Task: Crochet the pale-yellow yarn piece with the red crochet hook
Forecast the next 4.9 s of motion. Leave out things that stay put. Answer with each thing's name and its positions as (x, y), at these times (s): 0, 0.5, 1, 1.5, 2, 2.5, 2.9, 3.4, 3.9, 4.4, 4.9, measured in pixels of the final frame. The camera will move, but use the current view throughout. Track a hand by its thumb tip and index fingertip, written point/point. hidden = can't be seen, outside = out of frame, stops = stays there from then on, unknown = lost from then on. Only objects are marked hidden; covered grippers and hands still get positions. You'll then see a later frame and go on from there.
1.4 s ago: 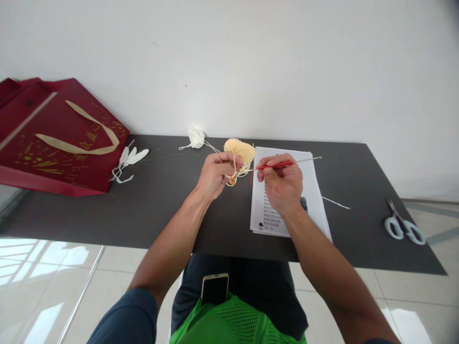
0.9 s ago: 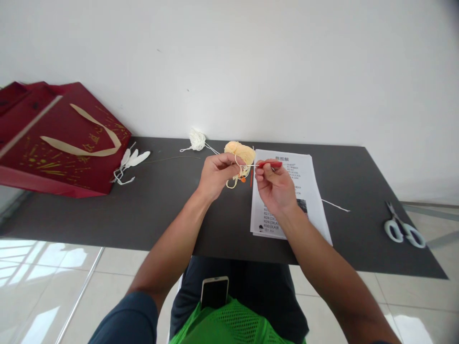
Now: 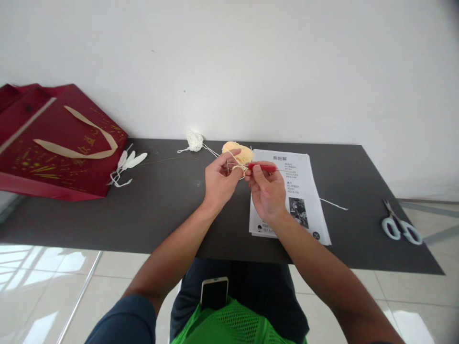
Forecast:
red crochet hook: (264, 167) (275, 170) (274, 172) (275, 174) (269, 165) (272, 166) (274, 169) (275, 174) (267, 187) (258, 189) (269, 169)
left hand: (243, 168)/(241, 151) (238, 167)/(236, 150) (238, 167)/(235, 152) (236, 166)/(235, 155) (241, 166)/(233, 147) (238, 166)/(232, 148) (236, 168)/(232, 148) (236, 167)/(232, 149) (235, 164)/(229, 150) (239, 161)/(233, 148) (242, 163)/(238, 148)
right hand: (255, 165)/(257, 165) (261, 168)/(267, 167) (259, 170)/(266, 168) (260, 173)/(267, 171) (261, 165)/(264, 164) (262, 166)/(267, 165) (262, 169)/(268, 167) (258, 172)/(267, 170) (251, 182)/(252, 178) (246, 184)/(243, 178) (256, 169)/(260, 165)

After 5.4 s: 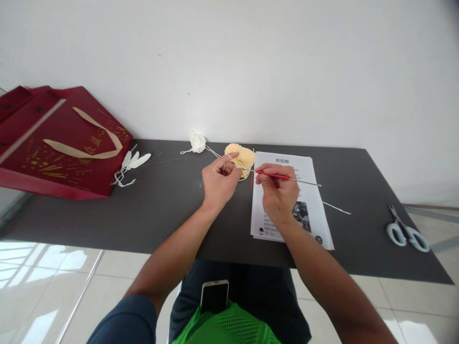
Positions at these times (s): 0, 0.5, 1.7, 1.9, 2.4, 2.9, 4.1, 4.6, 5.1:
red crochet hook: (277, 176) (279, 165) (269, 170) (262, 188) (267, 171) (277, 169) (277, 169) (269, 168) (263, 169)
left hand: (241, 170)/(239, 154) (244, 172)/(243, 162) (245, 165)/(240, 152) (242, 161)/(238, 150) (241, 166)/(239, 153) (242, 166)/(239, 153) (236, 178)/(243, 171) (245, 173)/(247, 167) (248, 170)/(246, 155)
right hand: (262, 173)/(267, 172) (268, 165)/(273, 165) (258, 170)/(260, 165) (248, 181)/(247, 174) (256, 171)/(259, 166) (265, 167)/(269, 165) (266, 170)/(270, 169) (263, 168)/(266, 166) (257, 167)/(259, 166)

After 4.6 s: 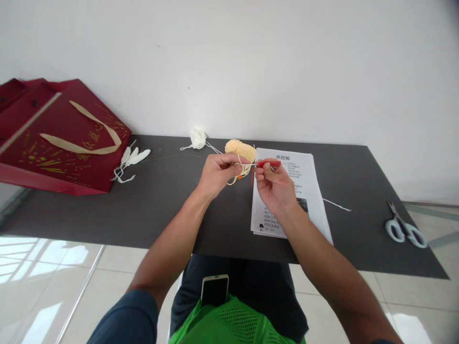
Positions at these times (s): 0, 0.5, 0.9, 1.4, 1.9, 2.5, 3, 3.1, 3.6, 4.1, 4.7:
red crochet hook: (270, 163) (264, 165) (265, 165) (277, 167) (279, 169) (268, 186) (265, 181) (269, 174) (275, 177) (283, 162) (271, 162)
left hand: (246, 169)/(248, 163) (249, 166)/(247, 150) (247, 166)/(245, 149) (243, 165)/(241, 149) (242, 164)/(239, 149) (241, 162)/(235, 151) (242, 161)/(240, 148) (244, 162)/(242, 148) (244, 164)/(241, 150) (243, 167)/(244, 153) (244, 162)/(241, 155)
right hand: (264, 163)/(267, 162) (258, 163)/(260, 162) (259, 163)/(260, 162) (264, 165)/(271, 164) (265, 166)/(271, 165) (252, 180)/(253, 176) (252, 177)/(252, 173) (257, 171)/(259, 168) (259, 172)/(263, 171) (268, 163)/(276, 162) (264, 160)/(265, 160)

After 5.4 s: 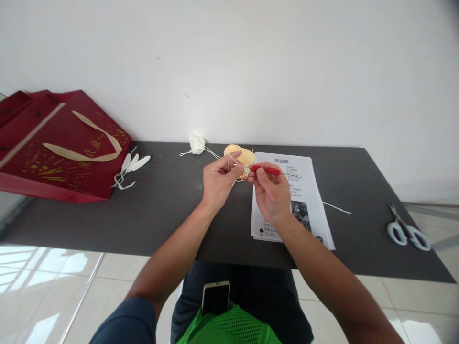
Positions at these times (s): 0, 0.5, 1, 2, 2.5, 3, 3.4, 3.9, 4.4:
red crochet hook: (268, 170) (260, 190) (269, 169) (280, 171) (278, 168) (268, 168) (263, 170) (265, 170) (275, 171)
pale-yellow crochet piece: (243, 172) (241, 169) (243, 173) (238, 176) (235, 178) (243, 174) stops
left hand: (246, 167)/(240, 152) (243, 164)/(238, 151) (245, 169)/(242, 154) (241, 172)/(242, 159) (237, 178)/(242, 173) (248, 172)/(248, 164) (248, 172)/(248, 161) (247, 172)/(244, 157) (242, 170)/(239, 155)
right hand: (259, 168)/(260, 166) (246, 183)/(245, 176) (260, 167)/(265, 167) (266, 168)/(274, 168) (265, 171)/(274, 168) (262, 164)/(264, 167) (258, 166)/(261, 168) (259, 167)/(263, 168) (266, 168)/(272, 168)

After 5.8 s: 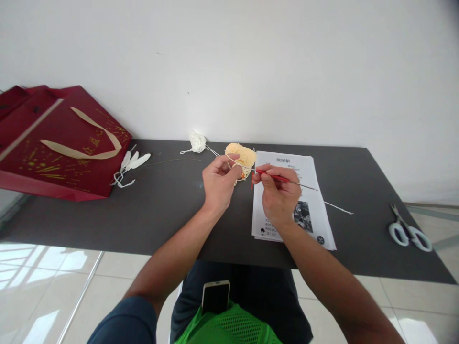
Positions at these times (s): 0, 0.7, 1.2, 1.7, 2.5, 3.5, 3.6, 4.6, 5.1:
red crochet hook: (277, 178) (262, 190) (276, 173) (278, 175) (271, 166) (262, 188) (262, 188) (274, 168) (280, 169)
left hand: (242, 168)/(239, 156) (241, 164)/(239, 153) (246, 169)/(245, 156) (238, 169)/(244, 165) (244, 167)/(241, 161) (244, 162)/(237, 148) (244, 161)/(237, 148) (248, 168)/(244, 154) (244, 167)/(241, 153)
right hand: (263, 173)/(270, 173) (251, 185)/(247, 181) (261, 171)/(267, 169) (264, 172)/(270, 170) (265, 162)/(265, 164) (248, 183)/(247, 174) (248, 183)/(248, 174) (263, 168)/(267, 165) (266, 167)/(272, 166)

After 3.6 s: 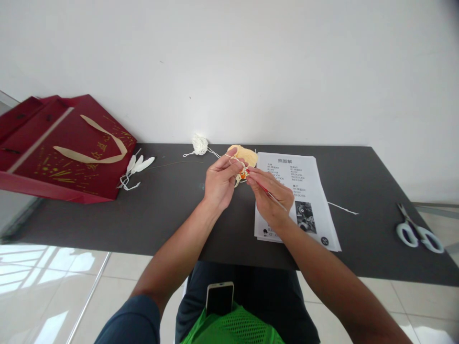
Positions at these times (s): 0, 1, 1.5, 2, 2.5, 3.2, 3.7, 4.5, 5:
red crochet hook: (263, 189) (275, 169) (280, 170) (280, 169) (281, 168) (269, 168) (263, 169) (268, 170) (279, 171)
pale-yellow crochet piece: (243, 171) (245, 173) (242, 174) (239, 177) (238, 179) (246, 174) (246, 173) stops
left hand: (244, 163)/(238, 150) (248, 169)/(245, 155) (245, 169)/(242, 154) (242, 173)/(245, 162) (241, 177)/(246, 169) (251, 172)/(252, 166) (249, 172)/(248, 153) (246, 172)/(244, 154) (244, 170)/(241, 154)
right hand: (249, 184)/(248, 175) (264, 169)/(268, 166) (267, 168)/(272, 167) (267, 169)/(275, 168) (270, 169)/(276, 167) (265, 165)/(268, 166) (260, 167)/(260, 168) (263, 167)/(266, 167) (269, 169)/(276, 169)

